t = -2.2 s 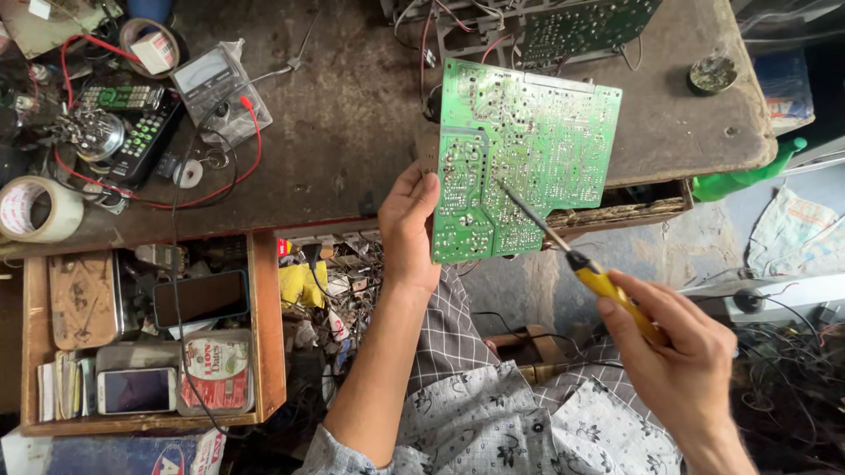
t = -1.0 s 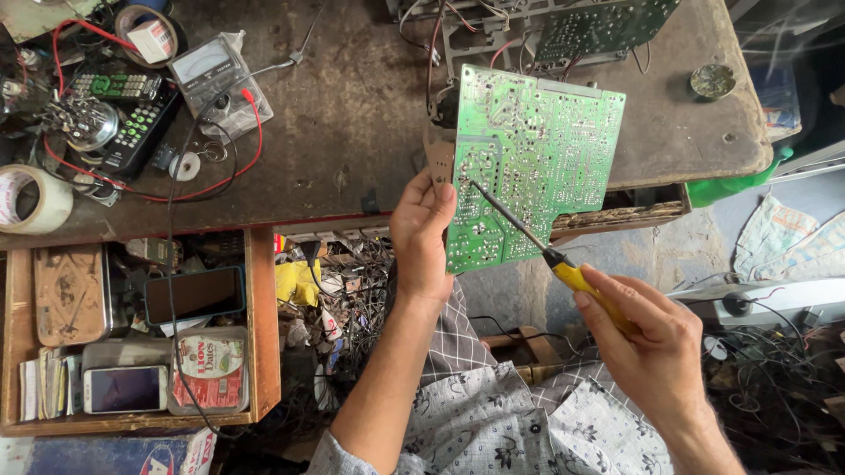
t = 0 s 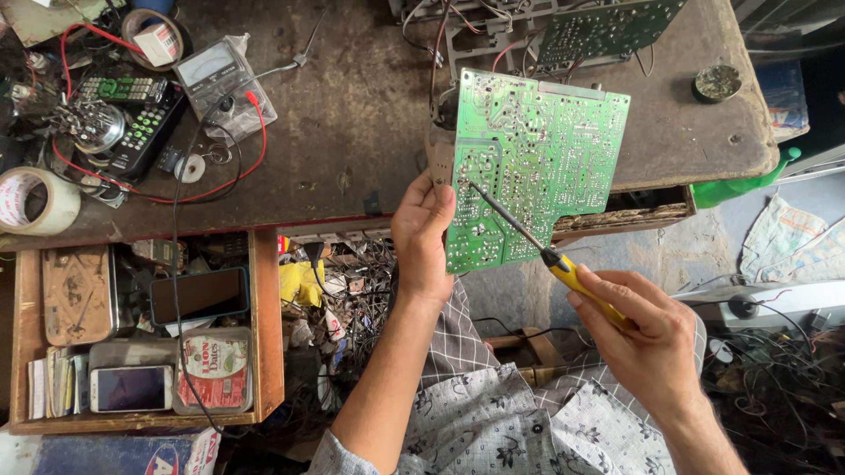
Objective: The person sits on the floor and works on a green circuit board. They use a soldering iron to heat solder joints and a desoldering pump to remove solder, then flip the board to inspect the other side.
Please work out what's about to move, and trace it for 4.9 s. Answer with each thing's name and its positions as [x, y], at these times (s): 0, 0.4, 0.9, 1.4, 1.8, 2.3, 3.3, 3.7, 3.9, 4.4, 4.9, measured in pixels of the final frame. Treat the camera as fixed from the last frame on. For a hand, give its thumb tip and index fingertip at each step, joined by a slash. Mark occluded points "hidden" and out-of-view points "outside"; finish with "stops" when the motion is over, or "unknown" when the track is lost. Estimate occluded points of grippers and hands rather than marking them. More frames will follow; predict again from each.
yellow-handled soldering iron: [562, 268] [560, 271] [556, 272] [552, 277] stops
right hand: [579, 301]/[581, 270] [579, 301]/[582, 270] [573, 304]/[572, 273] [568, 306]/[568, 276] [568, 307]/[569, 279] [566, 311]/[566, 280] [569, 306]/[572, 275] [562, 304]/[562, 277] [560, 304]/[560, 277] [557, 306]/[557, 277] [566, 310]/[565, 280]

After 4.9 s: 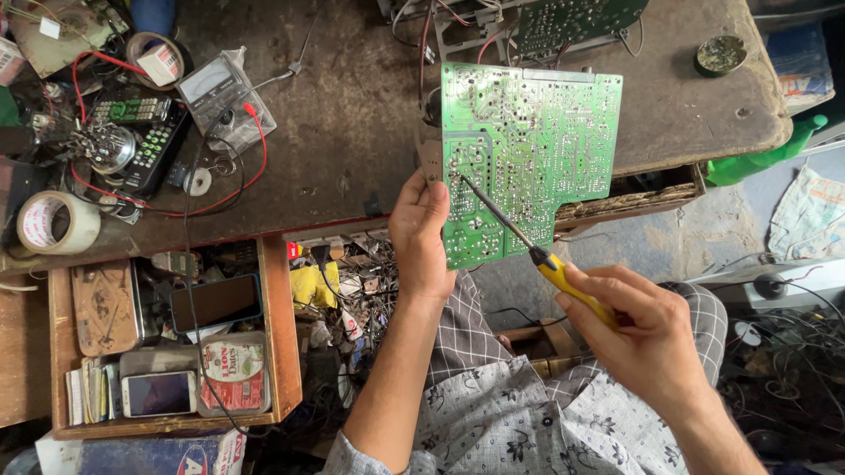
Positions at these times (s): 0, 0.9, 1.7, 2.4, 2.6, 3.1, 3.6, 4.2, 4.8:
yellow-handled soldering iron: [551, 267] [553, 266] [555, 269] [547, 272] [546, 272] [551, 271] [574, 269] [594, 317] [596, 324]
left hand: [439, 187]/[441, 163] [441, 191]/[441, 165] [440, 191]/[441, 165] [438, 191]/[440, 166] [438, 191]/[439, 165] [439, 192]/[440, 166] [434, 187]/[437, 162] [422, 181]/[430, 157] [431, 188]/[435, 162]
right hand: [569, 300]/[567, 269] [571, 293]/[568, 265] [573, 297]/[574, 268] [565, 300]/[565, 272] [562, 301]/[563, 271] [566, 300]/[566, 271] [591, 300]/[592, 271] [608, 337]/[604, 312] [609, 343]/[607, 317]

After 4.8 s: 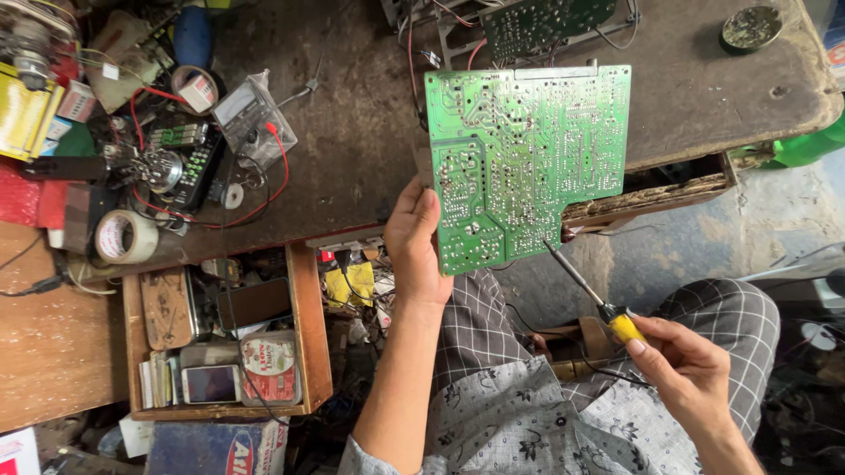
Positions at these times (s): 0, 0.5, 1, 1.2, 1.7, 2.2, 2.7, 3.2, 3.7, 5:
large green circuit board: [527, 162] [544, 165] [563, 166] [568, 168] [563, 170] [563, 168] [575, 172] [570, 178] [550, 172] [555, 113]
yellow-handled soldering iron: [622, 326] [616, 326] [620, 325] [619, 325] [623, 328] [623, 328] [624, 327] [601, 304] [842, 76] [772, 225]
left hand: [430, 195]/[438, 168] [424, 204]/[430, 175] [428, 214]/[429, 182] [431, 217]/[431, 184] [428, 222]/[426, 187] [425, 219]/[426, 187] [433, 224]/[430, 189] [440, 226]/[434, 188] [436, 223]/[435, 187] [492, 136]/[486, 122]
right hand: [636, 346]/[634, 318] [630, 344]/[631, 317] [633, 344]/[634, 317] [633, 344]/[634, 317] [638, 346]/[637, 321] [638, 345]/[639, 320] [638, 346]/[640, 321] [621, 332]/[628, 298] outside [760, 252]/[776, 227]

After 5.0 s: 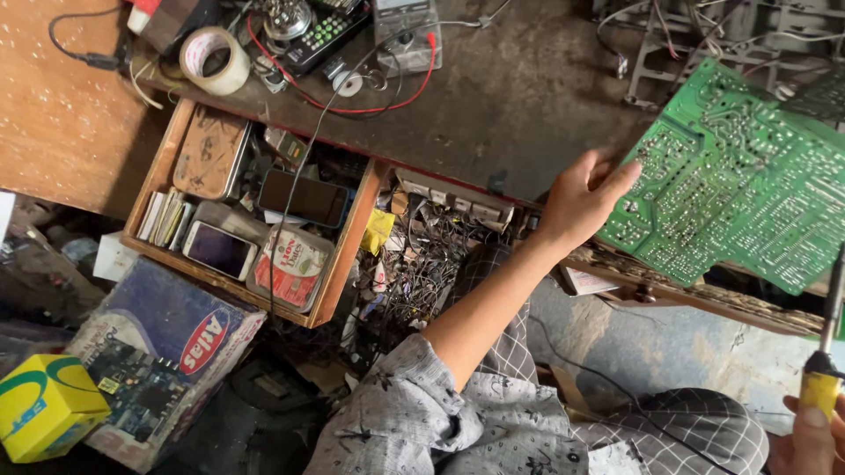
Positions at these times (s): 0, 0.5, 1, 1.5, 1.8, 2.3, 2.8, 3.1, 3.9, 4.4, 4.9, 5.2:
large green circuit board: [737, 185] [722, 191] [722, 191] [722, 191] [722, 191] [722, 191] [722, 191] [722, 191] [766, 208] [761, 208] stops
yellow-handled soldering iron: [820, 383] [817, 409] [812, 450] [733, 337] [743, 330] [815, 352] [731, 337] [674, 301] [768, 360] [748, 375] [703, 336] [700, 335]
small coil of solder wire: [376, 79] [424, 122] [490, 179] [582, 261] [655, 303] [709, 330] [570, 224] [520, 186] [605, 240] [594, 226] stops
left hand: [634, 170]/[625, 153] [388, 89]/[379, 89] [378, 88]/[364, 73] [544, 239]/[553, 257] [606, 277]/[606, 300] [682, 347]/[689, 334] [570, 198]/[562, 185] [545, 188]/[536, 184] [617, 239]/[618, 231] [610, 215]/[604, 217] [605, 224]/[594, 227] [613, 227]/[601, 227]
right hand: [799, 400]/[818, 385] [819, 438]/[834, 422] outside/[808, 452] [650, 341]/[686, 337] [662, 337]/[694, 330] [702, 352]/[757, 348] [695, 327]/[702, 326] [645, 294]/[654, 287] [730, 358]/[758, 346] [741, 396]/[773, 388] [699, 372]/[724, 345] [700, 371]/[723, 345]

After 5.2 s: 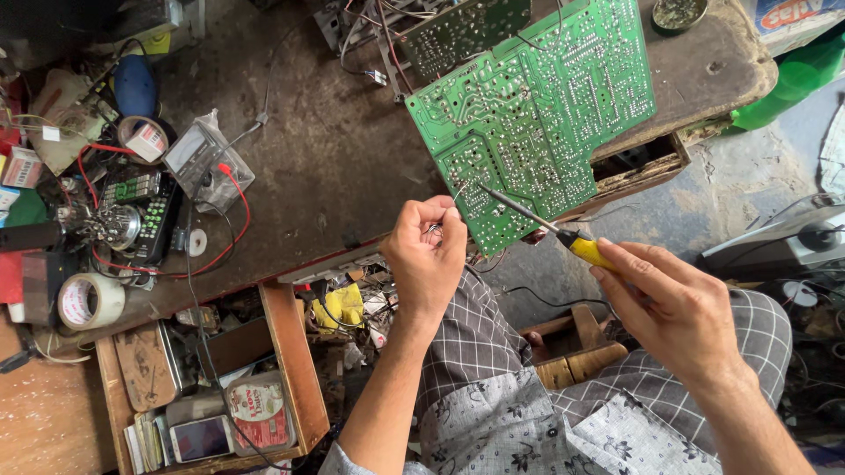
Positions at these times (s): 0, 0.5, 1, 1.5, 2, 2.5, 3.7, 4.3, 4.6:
yellow-handled soldering iron: [581, 247] [576, 244] [574, 241] [575, 239] [584, 238] [580, 239] [579, 241] [596, 236] [658, 230]
small coil of solder wire: [433, 230] [436, 229] [437, 228] [434, 226] [435, 227] [441, 229] [442, 229] [436, 222] [436, 184]
left hand: [453, 210]/[444, 218] [454, 209]/[445, 217] [457, 207]/[448, 215] [450, 206]/[443, 212] [451, 208]/[442, 216] [460, 208]/[450, 215] [461, 206]/[453, 211] [451, 204]/[446, 213] [434, 191]/[431, 195]
right hand: [603, 276]/[601, 243] [596, 271]/[594, 238] [595, 270]/[591, 239] [596, 269]/[592, 240] [604, 266]/[601, 237] [602, 267]/[599, 239] [599, 264]/[596, 233] [614, 260]/[617, 234] [664, 248]/[678, 229]

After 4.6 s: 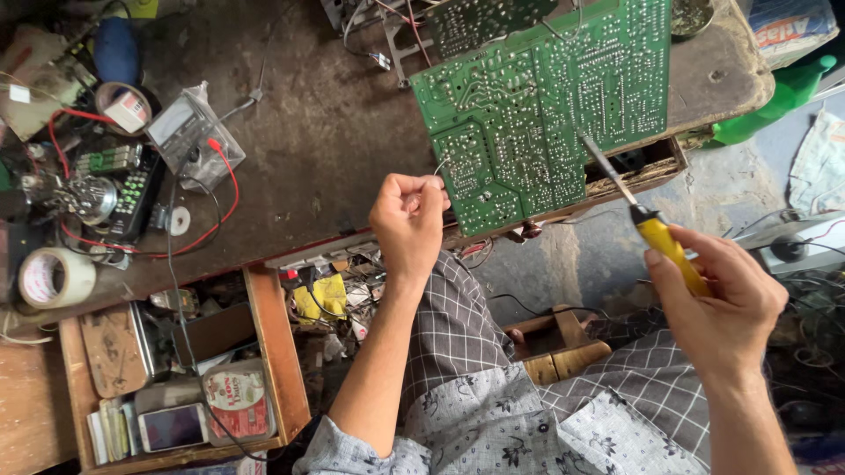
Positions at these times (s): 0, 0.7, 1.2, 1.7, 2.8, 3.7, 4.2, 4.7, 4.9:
large green circuit board: [539, 112] [563, 110] [569, 166] [672, 246] [647, 220] [514, 169] [520, 170] stops
yellow-handled soldering iron: [654, 231] [758, 102] [713, 120] hidden hidden [594, 252] [557, 265] stops
small coil of solder wire: [436, 174] [262, 180] stops
left hand: [434, 180]/[430, 185] [428, 165]/[427, 149] [456, 220]/[457, 184] [537, 323]/[538, 281] [611, 391]/[534, 233] [422, 205]/[411, 159] [427, 203]/[412, 158] stops
right hand: [658, 249]/[673, 231] [706, 124]/[709, 115] [663, 149]/[667, 152] [633, 240]/[614, 221] [639, 202]/[630, 184] [598, 279]/[617, 241] [574, 292]/[575, 257] [574, 297]/[573, 262] [573, 297]/[573, 265]

